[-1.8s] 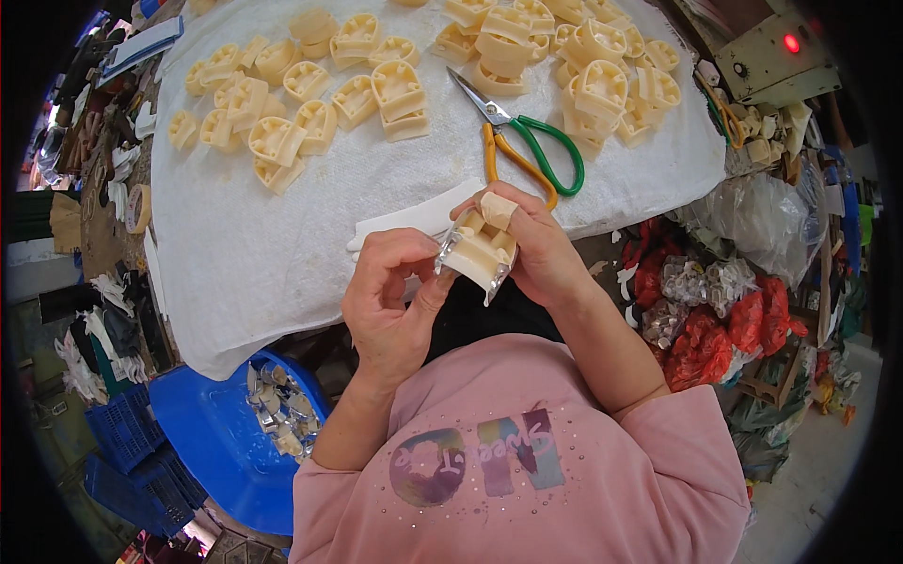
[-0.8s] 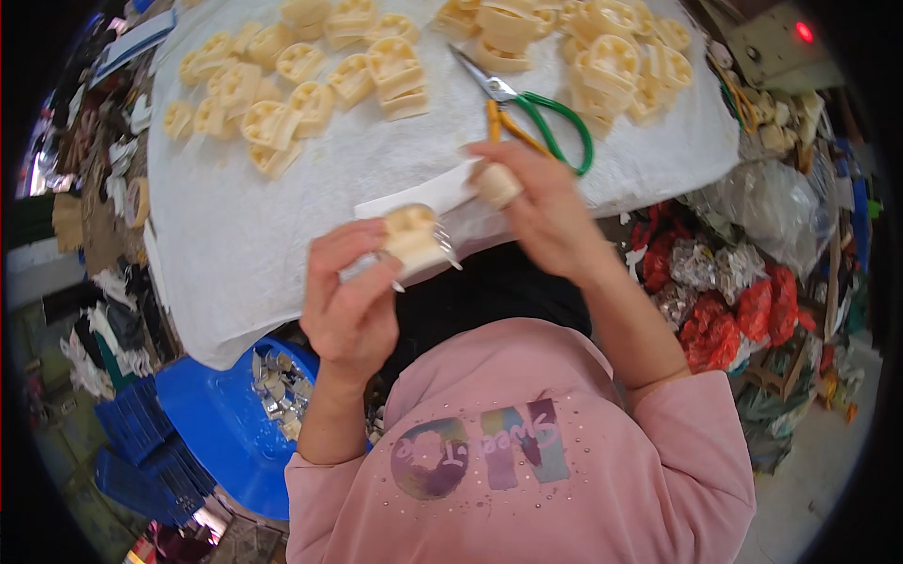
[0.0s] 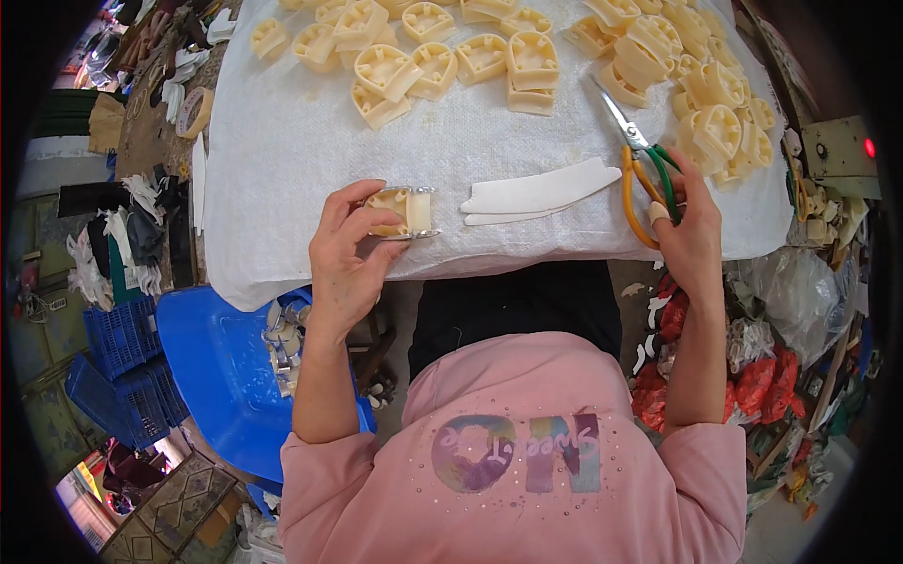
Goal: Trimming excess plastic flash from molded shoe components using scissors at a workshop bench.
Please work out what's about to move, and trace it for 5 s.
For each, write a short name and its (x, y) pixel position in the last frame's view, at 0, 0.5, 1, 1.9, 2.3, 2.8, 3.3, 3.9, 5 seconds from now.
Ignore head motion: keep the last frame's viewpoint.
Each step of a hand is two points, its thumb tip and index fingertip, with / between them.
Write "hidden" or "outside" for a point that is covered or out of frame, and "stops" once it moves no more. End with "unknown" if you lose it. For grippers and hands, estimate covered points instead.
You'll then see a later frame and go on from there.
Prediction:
cream heel block with silver wrap: (398, 213) (414, 237) (428, 241) (424, 229) (432, 240) (444, 247) (423, 225) (407, 217) (401, 221)
scissors with green and yellow handles: (639, 152) (597, 291) (551, 301) (550, 312) (587, 302) (588, 300) (597, 245) (556, 157) (464, 108)
left hand: (398, 248)/(399, 221) (430, 273)/(411, 248) (449, 275)/(436, 258) (445, 261)/(428, 245) (434, 279)/(429, 250) (438, 289)/(443, 261) (425, 266)/(420, 238) (406, 253)/(400, 226) (404, 255)/(398, 235)
right hand: (663, 211)/(669, 151) (585, 344)/(586, 253) (549, 353)/(535, 302) (544, 351)/(537, 311) (587, 340)/(590, 273) (614, 321)/(604, 278) (608, 293)/(595, 233) (550, 214)/(526, 129) (446, 141)/(441, 89)

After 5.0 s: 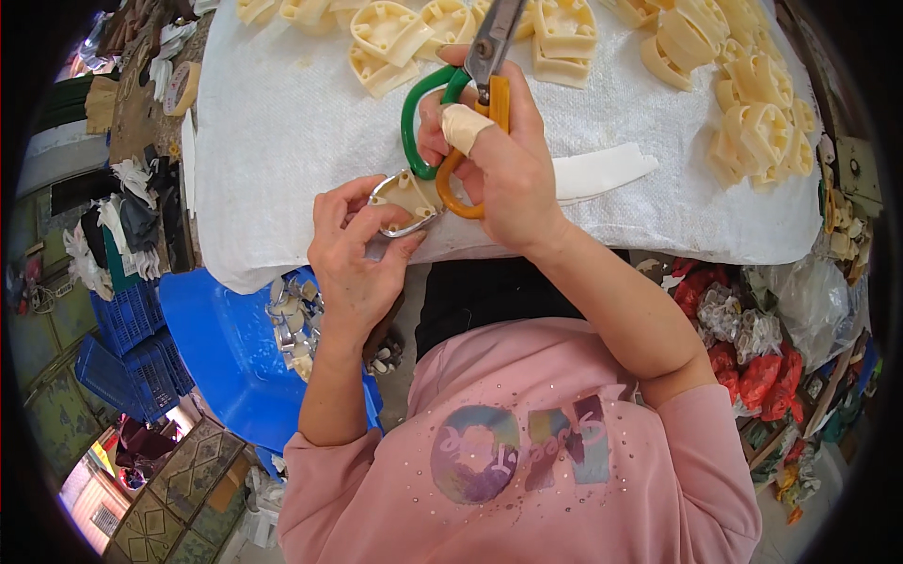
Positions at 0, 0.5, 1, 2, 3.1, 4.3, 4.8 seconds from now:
scissors with green and yellow handles: (477, 78) (477, 87) (709, 145) (705, 172) stops
white-backed silver strip: (586, 173) (586, 173) (586, 173) (586, 173) (552, 178) (510, 144) (582, 123)
left hand: (407, 240)/(400, 219) (408, 237)/(399, 219) (406, 236)/(400, 215) (270, 297)/(236, 297) (517, 237)/(544, 218) (458, 143)/(498, 106) (565, 130)/(574, 114)
right hand: (454, 118)/(448, 55) (448, 121)/(441, 57) (679, 198)/(713, 109) (582, 201)/(574, 174) (572, 201)/(577, 191) (608, 119)/(606, 62) (596, 64)/(555, 14)

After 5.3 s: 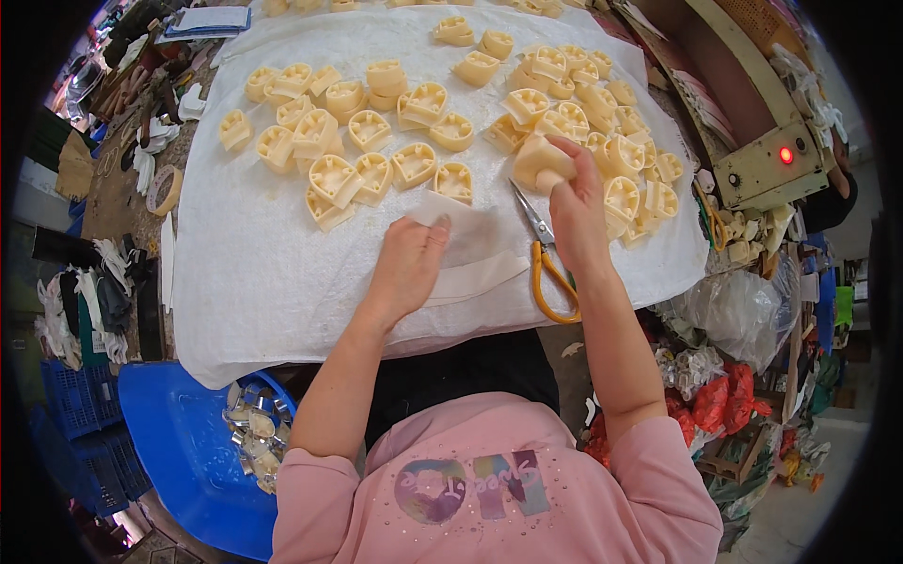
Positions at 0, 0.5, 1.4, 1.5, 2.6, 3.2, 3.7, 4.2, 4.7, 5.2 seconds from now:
cream plastic heel block: (540, 162) (503, 324) (465, 335) (464, 336) (465, 319) (464, 330) (466, 329) (475, 333) (475, 345) (435, 307)
white-backed silver strip: (454, 221) (416, 289) (417, 325) (416, 326) (457, 307) (447, 337) (450, 340) (457, 323) (459, 302) (460, 281)
left hand: (449, 236)/(454, 235) (398, 294)/(429, 261) (416, 332)/(441, 291) (416, 334)/(442, 292) (447, 338)/(436, 306) (442, 325)/(476, 315) (460, 333)/(475, 311) (462, 339)/(453, 325) (484, 345)/(463, 337) (421, 331)/(432, 329)
right hand: (543, 180)/(542, 141) (497, 330)/(515, 296) (479, 331)/(472, 316) (480, 330)/(472, 314) (481, 341)/(468, 327) (485, 347)/(470, 336) (481, 343)/(474, 334) (480, 351)/(473, 329) (488, 356)/(477, 344) (491, 374)/(487, 310)

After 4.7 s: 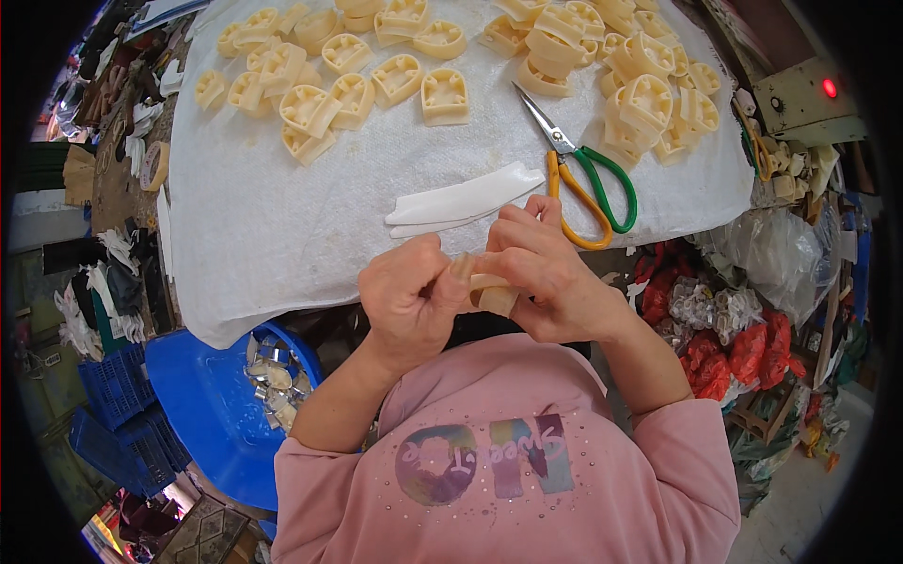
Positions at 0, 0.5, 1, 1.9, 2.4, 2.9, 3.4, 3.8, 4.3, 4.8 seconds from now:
cream plastic heel block: (473, 278) (424, 234) (474, 264) (493, 270) (485, 259) (478, 259) (479, 283) (462, 289) (448, 288) (486, 257)
white-backed silver strip: (453, 226) (453, 200) (490, 240) (519, 275) hidden hidden hidden hidden hidden (483, 219)
left hand: (484, 278)/(459, 269) (414, 264)/(419, 260) (458, 291)/(464, 294) (484, 287)/(471, 285) (475, 282)/(463, 279) (466, 260)/(452, 255) (473, 284)/(464, 270) (455, 285)/(440, 270) (432, 274)/(424, 256) (456, 354)/(468, 291)
right hand: (497, 291)/(479, 277) (491, 315)/(479, 232) (549, 242)/(523, 230) (513, 276)/(484, 218) (485, 240)/(472, 197) (490, 244)/(471, 227) (477, 257)/(489, 245) (463, 263)/(471, 250) (451, 256)/(464, 247) (495, 289)/(500, 201)

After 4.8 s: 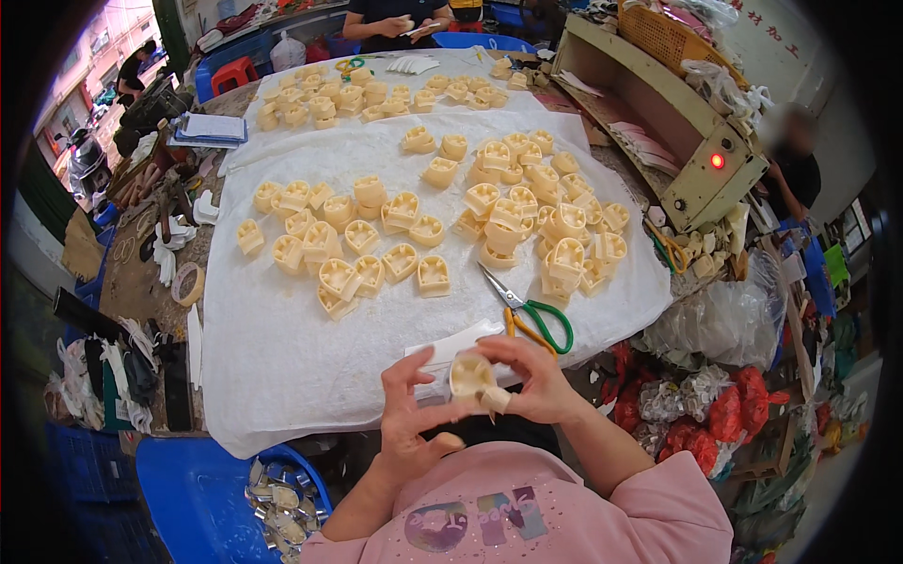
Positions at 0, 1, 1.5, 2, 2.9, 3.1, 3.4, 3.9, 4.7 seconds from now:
cream plastic heel block: (473, 378) (461, 401) (472, 402) (463, 396) (458, 383) (440, 379) (447, 385) (442, 376) (460, 381)
white-backed silver strip: (468, 354) (466, 374) (465, 383) (460, 375) (451, 359) (430, 353) (439, 362) (434, 350) (452, 363)
left hand: (462, 433)/(465, 393) (443, 378)/(456, 355) (427, 371)/(451, 339) (449, 374)/(444, 340) (419, 366)/(448, 344) (395, 362)/(425, 337) (413, 367)/(429, 338) (392, 360)/(419, 331) (460, 399)/(448, 352)
right hand: (481, 398)/(478, 342) (468, 419)/(461, 367) (460, 355)/(449, 366) (464, 388)/(448, 366) (490, 364)/(452, 349) (465, 342)/(429, 345) (455, 354)/(430, 350) (459, 352)/(437, 348) (474, 341)/(465, 349)

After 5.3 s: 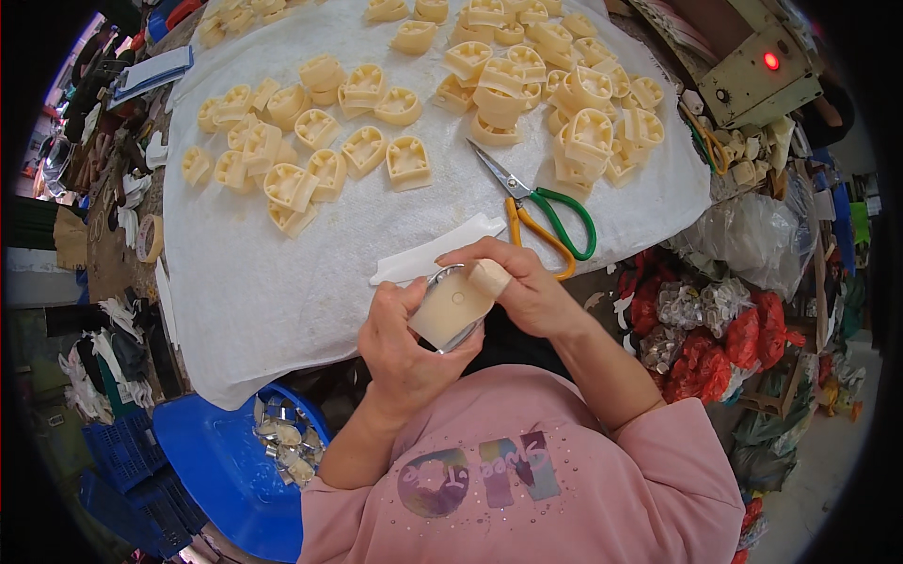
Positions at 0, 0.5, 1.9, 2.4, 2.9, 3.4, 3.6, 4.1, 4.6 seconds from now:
cream plastic heel block: (451, 307) (444, 299) (468, 306) (445, 293) (453, 298) (467, 304) (457, 300) (467, 303) (418, 291)
white-backed silver strip: (446, 272) (448, 259) (432, 295) (422, 312) (431, 310) (444, 311) (430, 307) (450, 321) (385, 316)
left hand: (473, 318)/(425, 286) (463, 299)/(426, 261) (451, 337)/(430, 263) (434, 326)/(413, 256) (409, 316)/(451, 275) (423, 325)/(469, 286) (404, 310)/(454, 282) (438, 337)/(471, 284) (450, 322)/(382, 266)
right hand: (466, 274)/(442, 262) (470, 272)/(434, 252) (507, 243)/(461, 247) (489, 297)/(479, 272) (492, 292)/(481, 277) (495, 273)/(490, 280) (505, 269)/(484, 275) (493, 276)/(483, 278) (473, 295)/(468, 286)

